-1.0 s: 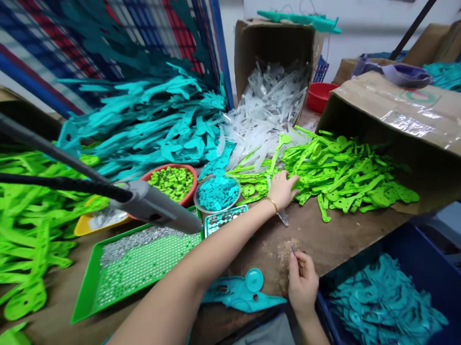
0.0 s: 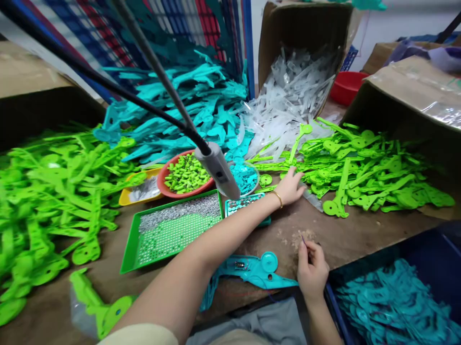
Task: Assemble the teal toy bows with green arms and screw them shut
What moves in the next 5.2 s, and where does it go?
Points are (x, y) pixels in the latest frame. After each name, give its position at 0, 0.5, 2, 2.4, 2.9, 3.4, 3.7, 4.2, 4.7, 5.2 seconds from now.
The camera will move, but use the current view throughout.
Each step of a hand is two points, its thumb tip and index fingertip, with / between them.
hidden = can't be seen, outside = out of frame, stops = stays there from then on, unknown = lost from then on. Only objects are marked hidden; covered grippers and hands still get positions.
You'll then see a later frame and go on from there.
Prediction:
green bow arm half: hidden hidden hidden (315, 189) (305, 216) (282, 241) (283, 244) (284, 246) (286, 238) (286, 238)
translucent plastic blade: (312, 198) (327, 219) hidden hidden hidden hidden hidden hidden hidden hidden
thin red and black wire: (304, 242) (305, 244) (305, 244) (305, 245) (289, 268) (270, 296) (264, 300) (285, 290) (284, 262) (277, 248)
left hand: (304, 187)/(304, 175) (308, 203)/(310, 203) (311, 194)/(319, 172) (306, 193)/(309, 182) (285, 248)/(286, 244) (264, 283)/(267, 264) (269, 280)/(274, 257) (264, 278)/(270, 261) (285, 264)/(287, 262) (282, 246)/(285, 250)
right hand: (302, 244)/(301, 244) (302, 245)/(301, 245) (306, 247)/(300, 246) (303, 246)/(299, 245) (312, 253)/(310, 252) (294, 282)/(297, 282) (293, 281)/(296, 282) (294, 301)/(294, 299) (285, 259)/(286, 257) (285, 205)/(283, 201)

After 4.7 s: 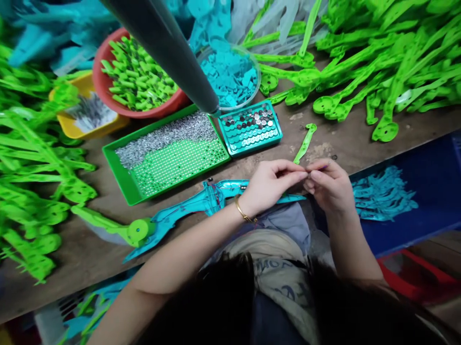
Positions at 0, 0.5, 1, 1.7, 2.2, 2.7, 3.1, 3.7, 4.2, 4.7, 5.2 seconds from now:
green bow arm half: (298, 158) (298, 158) (298, 158) (303, 149) (302, 149) (302, 149) (302, 149) (298, 156) (299, 157) (296, 163) (295, 165)
thin red and black wire: (305, 172) (291, 163) (287, 155) hidden hidden hidden hidden hidden hidden hidden hidden
left hand: (307, 174)/(307, 173) (296, 161)/(300, 164) (298, 151)/(301, 154) (298, 159)/(299, 159) (299, 161)/(299, 159) (299, 160)/(300, 158) (294, 162)/(301, 152) (295, 160)/(296, 159) (292, 163)/(296, 164) (289, 170)/(291, 169) (289, 170)/(291, 168)
right hand: (308, 169)/(305, 168) (306, 106)/(299, 105) (317, 144)/(311, 138) (309, 140)/(308, 142) (308, 140)/(308, 143) (307, 142)/(306, 146) (315, 156)/(302, 142) (298, 165)/(292, 162) (301, 166)/(297, 165) (296, 172)/(293, 170) (297, 173)/(297, 172)

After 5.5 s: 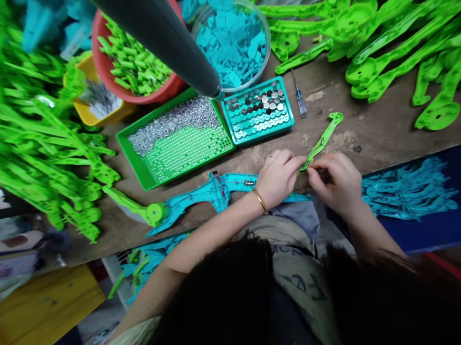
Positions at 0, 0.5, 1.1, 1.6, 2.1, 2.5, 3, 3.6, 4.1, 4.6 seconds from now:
thin red and black wire: hidden hidden hidden hidden hidden hidden hidden (295, 167) (292, 168) (282, 174)
left hand: (300, 166)/(305, 161) (300, 167)/(302, 166) (295, 171)/(301, 163) (295, 171)/(301, 165) (295, 171)/(301, 164) (296, 172)/(301, 165) (296, 172)/(301, 165) (289, 176)/(286, 177) (284, 175)/(281, 175) (258, 185)/(263, 178)
right hand: (309, 169)/(309, 168) (308, 168)/(306, 167) (309, 164)/(308, 168) (304, 162)/(303, 167) (307, 173)/(298, 163) (315, 159)/(310, 153) (318, 163)/(311, 151) (301, 171)/(296, 167) (295, 172)/(296, 170) (292, 170)/(296, 170)

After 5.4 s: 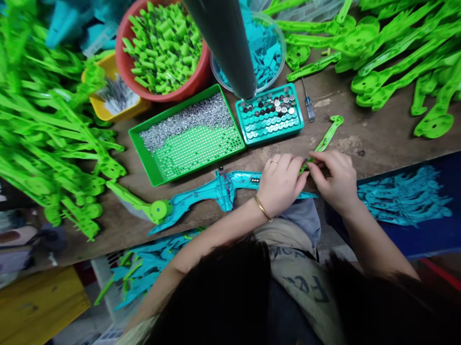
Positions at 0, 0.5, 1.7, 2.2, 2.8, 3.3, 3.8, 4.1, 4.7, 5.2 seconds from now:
right hand: (309, 164)/(308, 157) (312, 165)/(311, 163) (311, 168)/(311, 164) (308, 168)/(309, 166) (312, 167)/(310, 165) (310, 167)/(307, 165) (313, 175)/(307, 169) (321, 167)/(315, 162) (324, 161)/(319, 155) (311, 169)/(306, 165)

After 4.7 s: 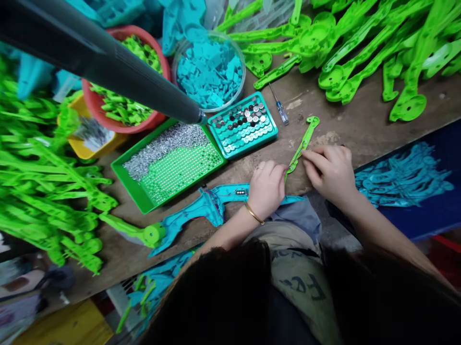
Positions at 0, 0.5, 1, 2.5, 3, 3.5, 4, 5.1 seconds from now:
green bow arm half: (296, 158) (296, 156) (296, 156) (290, 160) (290, 159) (291, 159) (290, 159) (290, 166)
left hand: (284, 171)/(286, 170) (283, 174)/(284, 172) (281, 180)/(284, 177) (254, 190)/(259, 183) (253, 191)/(256, 187) (244, 192)/(247, 187) (253, 192)/(247, 188) (240, 189)/(252, 190)
right hand: (305, 162)/(299, 156) (293, 172)/(288, 169) (296, 172)/(287, 170) (272, 187)/(271, 183) (262, 192)/(267, 185) (263, 192)/(266, 186) (263, 191)/(266, 187) (255, 197)/(254, 191)

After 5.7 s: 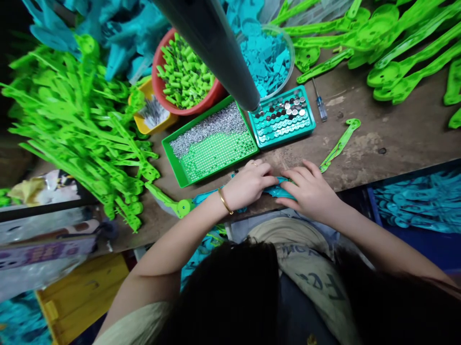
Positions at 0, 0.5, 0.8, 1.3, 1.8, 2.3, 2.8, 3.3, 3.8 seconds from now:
green bow arm half: (325, 164) (325, 164) (326, 160) (302, 162) (302, 162) (302, 166) (302, 162) (299, 158) (300, 158)
translucent plastic blade: hidden hidden hidden hidden hidden (345, 132) (293, 162) (288, 162) (293, 165)
left hand: (270, 181)/(277, 183) (276, 186)/(274, 185) (276, 186)/(274, 185) (266, 187)/(264, 184) (270, 189)/(277, 177) (302, 182)/(297, 168) (302, 183)/(295, 176) stops
right hand: (278, 198)/(283, 187) (278, 199)/(281, 186) (278, 198)/(281, 187) (297, 86)/(296, 85) unknown

